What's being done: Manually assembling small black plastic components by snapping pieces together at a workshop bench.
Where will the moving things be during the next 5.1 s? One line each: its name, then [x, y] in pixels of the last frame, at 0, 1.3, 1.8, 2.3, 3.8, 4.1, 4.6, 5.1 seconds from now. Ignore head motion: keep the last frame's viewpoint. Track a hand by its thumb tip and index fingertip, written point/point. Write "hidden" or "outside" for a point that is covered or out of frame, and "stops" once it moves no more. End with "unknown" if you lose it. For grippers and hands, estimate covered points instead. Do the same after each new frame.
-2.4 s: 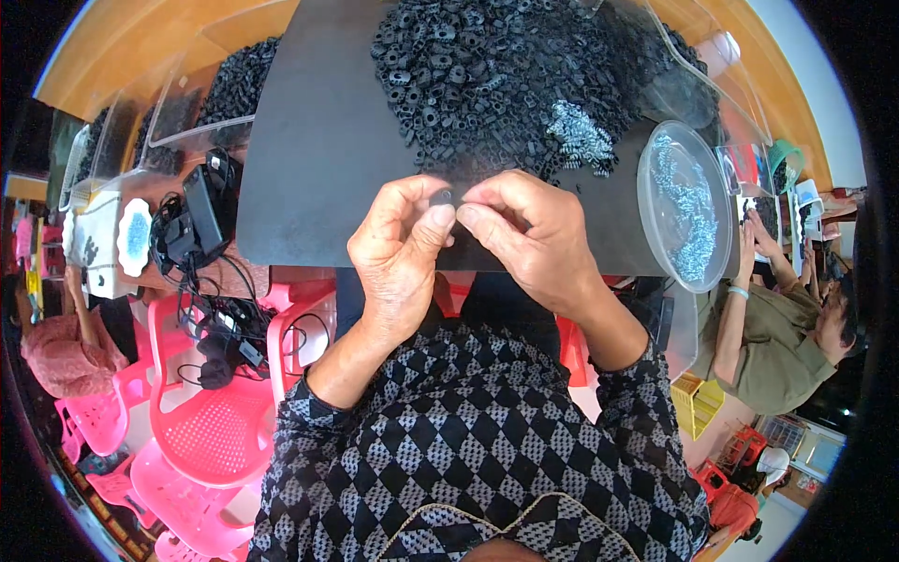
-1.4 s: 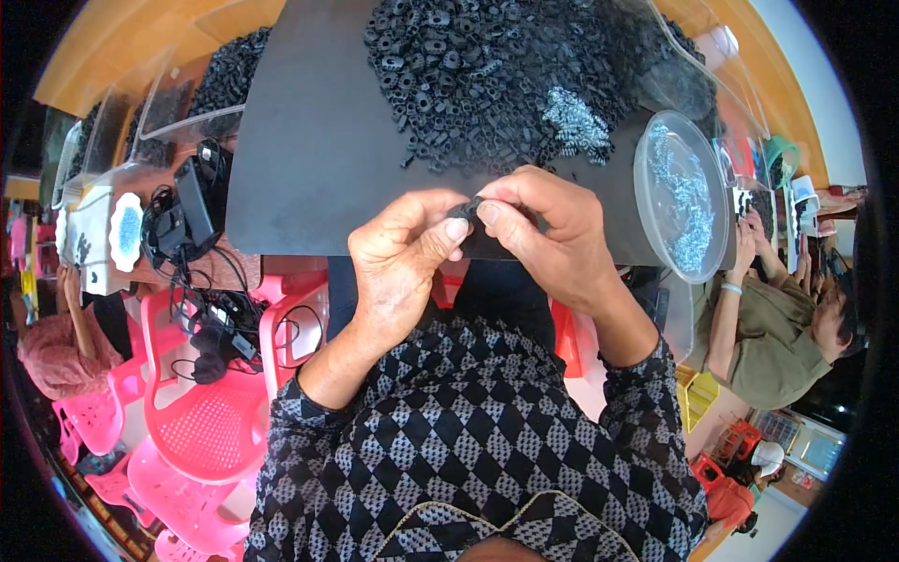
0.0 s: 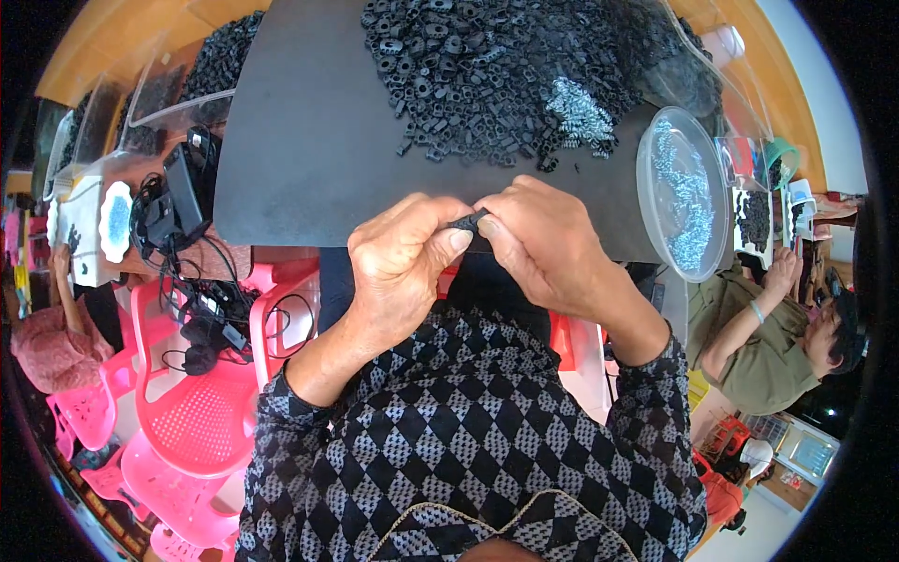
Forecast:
black plastic cord-lock shell: [462, 223] [467, 229] [471, 231] [472, 238] [477, 250] [471, 241] [477, 252] [475, 241]
black plastic plunger insert: [479, 216] [483, 228] [489, 226] [489, 233] [489, 246] [487, 240] [487, 249] [487, 240]
left hand: [466, 231]/[464, 215] [475, 235]/[468, 221] [478, 244]/[474, 225] [483, 247]/[474, 227] [480, 255]/[477, 244] [477, 246]/[470, 232] [476, 256]/[476, 245] [482, 248]/[470, 227]
right hand: [489, 223]/[487, 208] [498, 227]/[494, 228] [500, 230]/[501, 220] [497, 239]/[508, 232] [496, 259]/[500, 240] [492, 253]/[500, 237] [491, 257]/[495, 237] [498, 243]/[488, 248]

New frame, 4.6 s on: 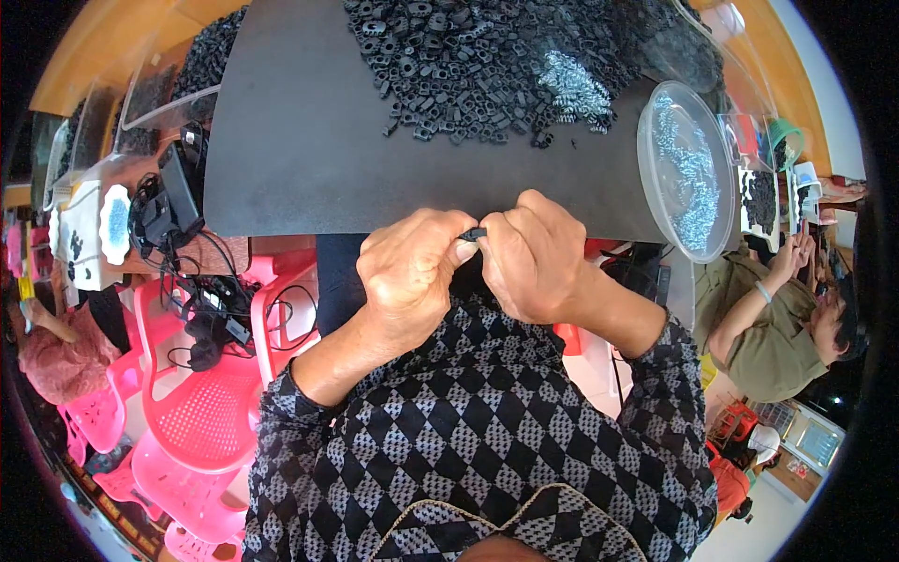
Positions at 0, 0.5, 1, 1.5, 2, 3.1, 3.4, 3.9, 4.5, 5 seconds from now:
black plastic cord-lock shell: [471, 235] [468, 223] [488, 218] [482, 222] [479, 225] [483, 201] [715, 60] hidden hidden hidden
left hand: [470, 239]/[469, 227] [476, 230]/[462, 209] [495, 232]/[485, 202] [490, 230]/[476, 202] [496, 231]/[482, 210] [471, 206]/[476, 184] [469, 560]/[457, 561] unknown
right hand: [487, 239]/[488, 219] [491, 224]/[482, 230] [507, 210]/[488, 238] [502, 211]/[490, 243] [499, 214]/[490, 247] [503, 181]/[482, 218] [731, 62]/[701, 71] [719, 23]/[732, 23] [589, 133]/[588, 115] [462, 165]/[457, 127]

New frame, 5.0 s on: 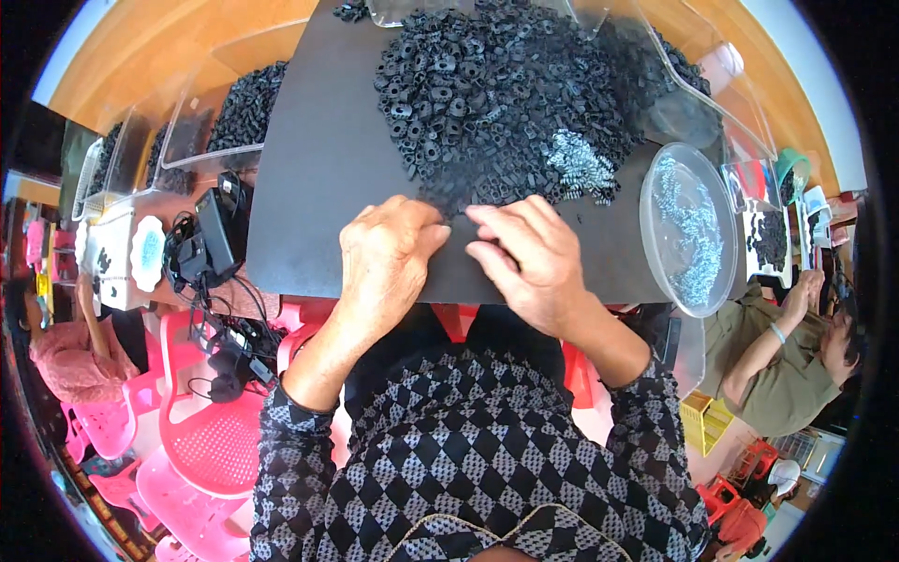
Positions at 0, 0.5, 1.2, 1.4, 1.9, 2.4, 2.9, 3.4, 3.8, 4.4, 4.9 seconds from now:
black plastic cord-lock shell: hidden hidden hidden hidden [428, 197] [461, 257] [466, 260] [464, 258] [469, 250] [478, 256] [479, 263]
small silver-blue metal spring: hidden hidden hidden hidden hidden [566, 203] [569, 205] [565, 203] [550, 215] [489, 253] [487, 260]
left hand: [437, 228]/[431, 220] [415, 163]/[422, 149] [424, 153]/[430, 143] [430, 151]/[434, 136] [434, 210]/[421, 182] [468, 269]/[461, 247] [475, 270]/[466, 251] [473, 268]/[463, 251] [477, 262]/[473, 241] [477, 270]/[470, 251] [479, 274]/[472, 256]
right hand: [483, 243]/[480, 213] [489, 224]/[493, 212] [500, 226]/[510, 215] [497, 235]/[504, 225] [586, 206]/[588, 198] [577, 204]/[579, 197] [578, 207]/[577, 198] [577, 209]/[576, 202] [566, 220]/[567, 212] [503, 256]/[498, 232] [498, 270]/[493, 240]

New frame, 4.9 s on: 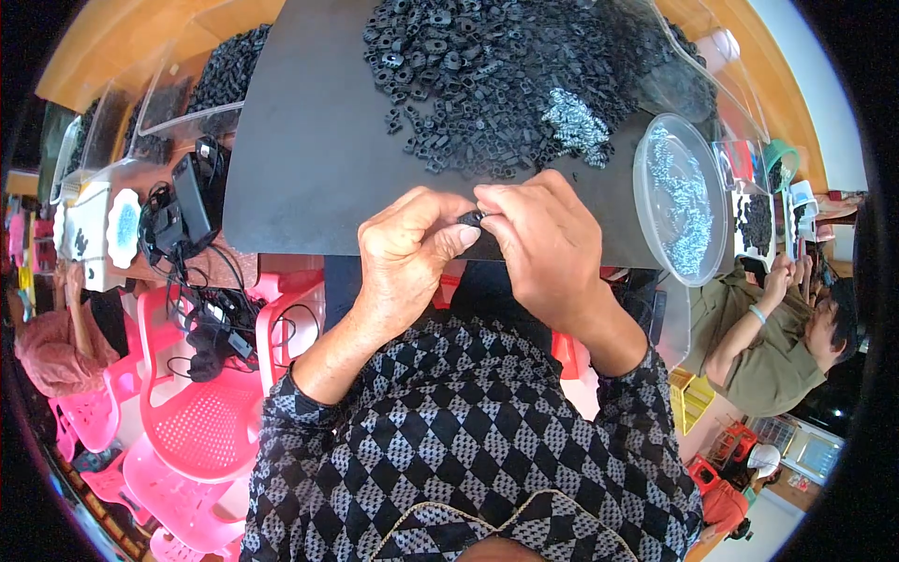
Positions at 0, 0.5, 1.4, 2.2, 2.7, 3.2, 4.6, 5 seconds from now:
black plastic cord-lock shell: [471, 219] [427, 215] [443, 198] [456, 191] [447, 192] [443, 196] [446, 211] [450, 212]
small silver-blue metal spring: [480, 215] [435, 212] [449, 195] [461, 187] [452, 187] [446, 191] [450, 207] [456, 210]
left hand: [470, 232]/[464, 211] [431, 227]/[425, 212] [452, 208]/[445, 193] [465, 203]/[451, 178] [455, 202]/[440, 180] [449, 207]/[434, 185] [451, 223]/[441, 200] [456, 223]/[449, 203]
right hand: [492, 226]/[489, 191] [506, 205]/[501, 181] [490, 171]/[496, 165] [481, 194]/[477, 188] [472, 212]/[472, 192] [471, 219]/[470, 208] [467, 227]/[475, 217] [473, 230]/[477, 215]

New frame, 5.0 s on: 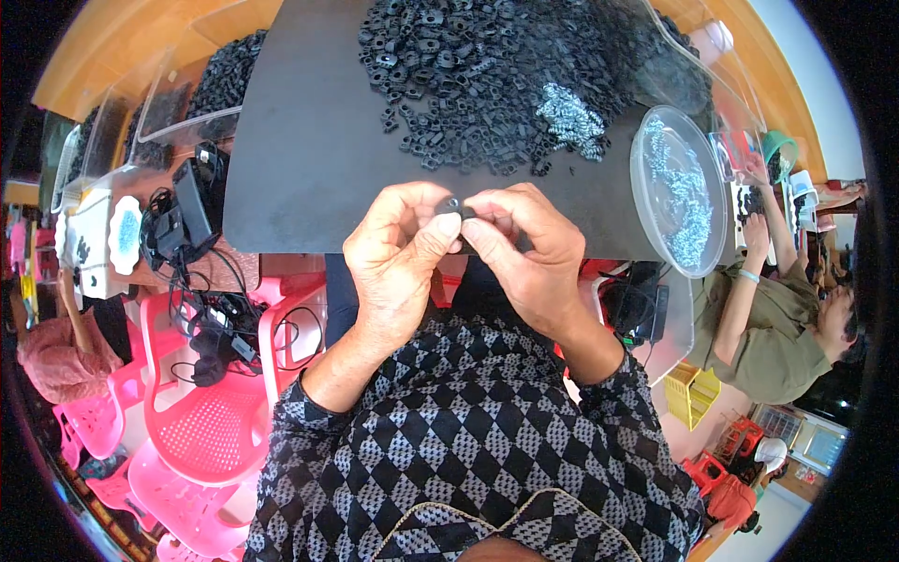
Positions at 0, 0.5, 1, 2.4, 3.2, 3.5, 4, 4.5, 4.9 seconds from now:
black plastic cord-lock shell: [448, 207] [453, 220] [458, 227] [460, 239] [458, 238] [461, 244] [463, 245] [468, 248] [463, 237]
black plastic plunger insert: [468, 212] [481, 214] [474, 219] [474, 231] [473, 232] [477, 238] [478, 241] [484, 242] [480, 233]
left hand: [454, 217]/[446, 198] [456, 230]/[454, 209] [462, 237]/[462, 217] [469, 247]/[461, 234] [464, 247]/[459, 233] [467, 250]/[460, 235] [465, 249]/[463, 237] [473, 255]/[465, 239] [471, 245]/[462, 227]
right hand: [471, 224]/[475, 209] [497, 218]/[489, 206] [486, 222]/[479, 213] [485, 235]/[482, 224] [482, 240]/[486, 225] [485, 247]/[491, 233] [486, 243]/[486, 230] [489, 247]/[493, 236] [485, 241]/[489, 228]

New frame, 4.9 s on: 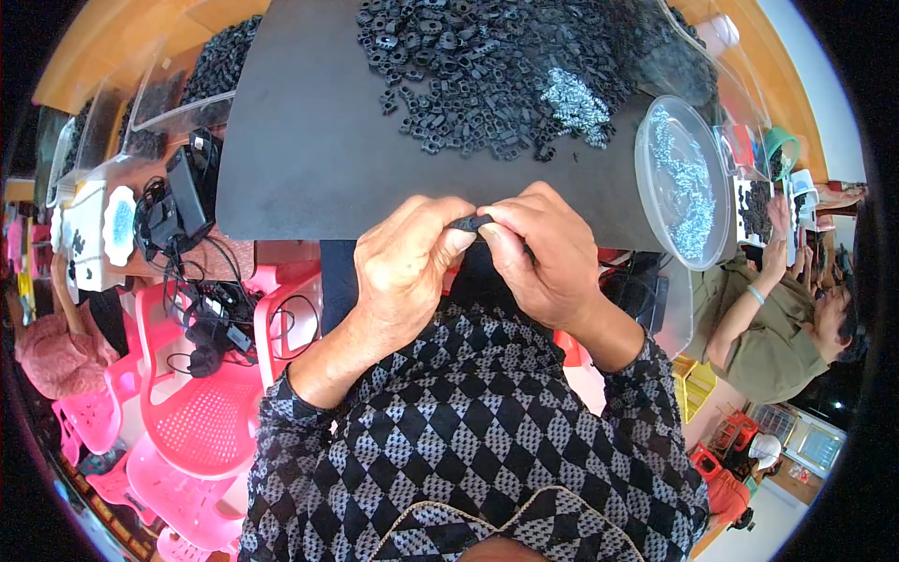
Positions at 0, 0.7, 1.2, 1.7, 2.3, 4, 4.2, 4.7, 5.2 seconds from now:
black plastic cord-lock shell: [465, 223] [463, 241] [464, 239] [469, 231] [461, 226] [472, 237] stops
black plastic plunger insert: [483, 219] [480, 238] [478, 236] [482, 228] [479, 223] [484, 233] stops
left hand: [473, 231]/[465, 212] [473, 246]/[466, 236] [465, 249]/[465, 234] [473, 238]/[469, 224] [468, 234]/[464, 216] [473, 245]/[470, 229] [476, 246]/[472, 230] [477, 250]/[475, 233] [474, 245]/[467, 228]
right hand: [488, 227]/[493, 214] [493, 241]/[498, 234] [496, 257]/[491, 232] [495, 243]/[498, 226] [494, 229]/[493, 214] [491, 239]/[492, 229] [490, 241]/[494, 230] [499, 237]/[497, 229] [490, 239]/[488, 228]

